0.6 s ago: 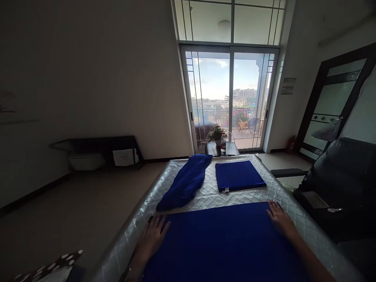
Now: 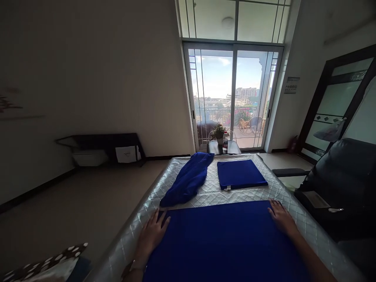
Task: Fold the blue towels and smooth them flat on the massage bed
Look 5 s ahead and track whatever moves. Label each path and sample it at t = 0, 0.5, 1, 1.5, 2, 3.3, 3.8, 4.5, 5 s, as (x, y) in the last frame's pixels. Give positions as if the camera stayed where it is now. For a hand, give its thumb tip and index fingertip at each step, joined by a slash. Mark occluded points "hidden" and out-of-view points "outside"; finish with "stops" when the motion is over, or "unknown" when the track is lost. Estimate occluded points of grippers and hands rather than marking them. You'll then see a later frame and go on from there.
left hand: (168, 219)/(166, 210) (168, 219)/(164, 211) (168, 219)/(165, 210) (169, 219)/(165, 211) (188, 213)/(186, 203) unknown
right hand: (270, 210)/(268, 202) (245, 212)/(243, 202) (228, 217)/(228, 205) (272, 209)/(272, 201) (271, 210)/(272, 201) (225, 216)/(225, 205) (245, 215)/(246, 203) (268, 211)/(270, 201) (270, 211)/(271, 201)

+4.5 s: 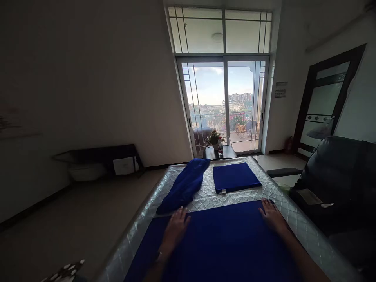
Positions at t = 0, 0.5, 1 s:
right hand: (261, 210)/(263, 200) (262, 210)/(263, 201) (238, 219)/(238, 208)

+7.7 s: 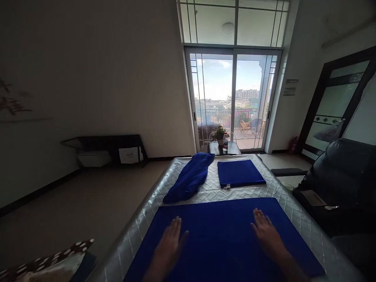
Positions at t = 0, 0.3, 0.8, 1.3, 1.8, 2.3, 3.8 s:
left hand: (183, 234)/(182, 218) (223, 223)/(221, 210) (179, 230)/(175, 218) (186, 223)/(184, 211) (224, 215)/(222, 205) (175, 215)/(174, 205) (206, 211)/(204, 204)
right hand: (255, 225)/(252, 213) (220, 220)/(221, 208) (256, 221)/(256, 209) (253, 214)/(250, 204) (220, 216)/(219, 205) unknown

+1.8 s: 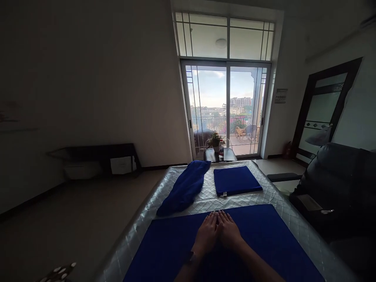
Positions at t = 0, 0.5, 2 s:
left hand: (221, 226)/(219, 215) (168, 228)/(168, 218) (202, 222)/(200, 215)

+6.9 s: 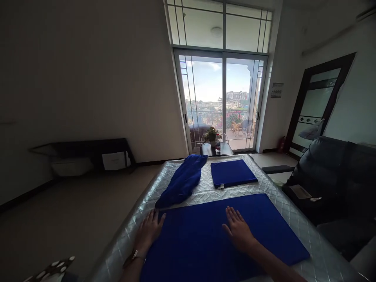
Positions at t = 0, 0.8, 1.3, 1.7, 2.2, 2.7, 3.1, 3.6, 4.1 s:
left hand: (163, 216)/(159, 210) (164, 216)/(156, 209) (163, 217)/(157, 210) (164, 216)/(157, 209) (178, 217)/(179, 212) (216, 214)/(217, 205) (213, 215)/(212, 205) (162, 219)/(155, 212) (173, 215)/(167, 208)
right hand: (224, 225)/(225, 210) (277, 217)/(278, 208) (212, 259)/(212, 232) (263, 235)/(265, 220) (261, 228)/(260, 215) (217, 213)/(216, 203) (221, 212)/(221, 202) unknown

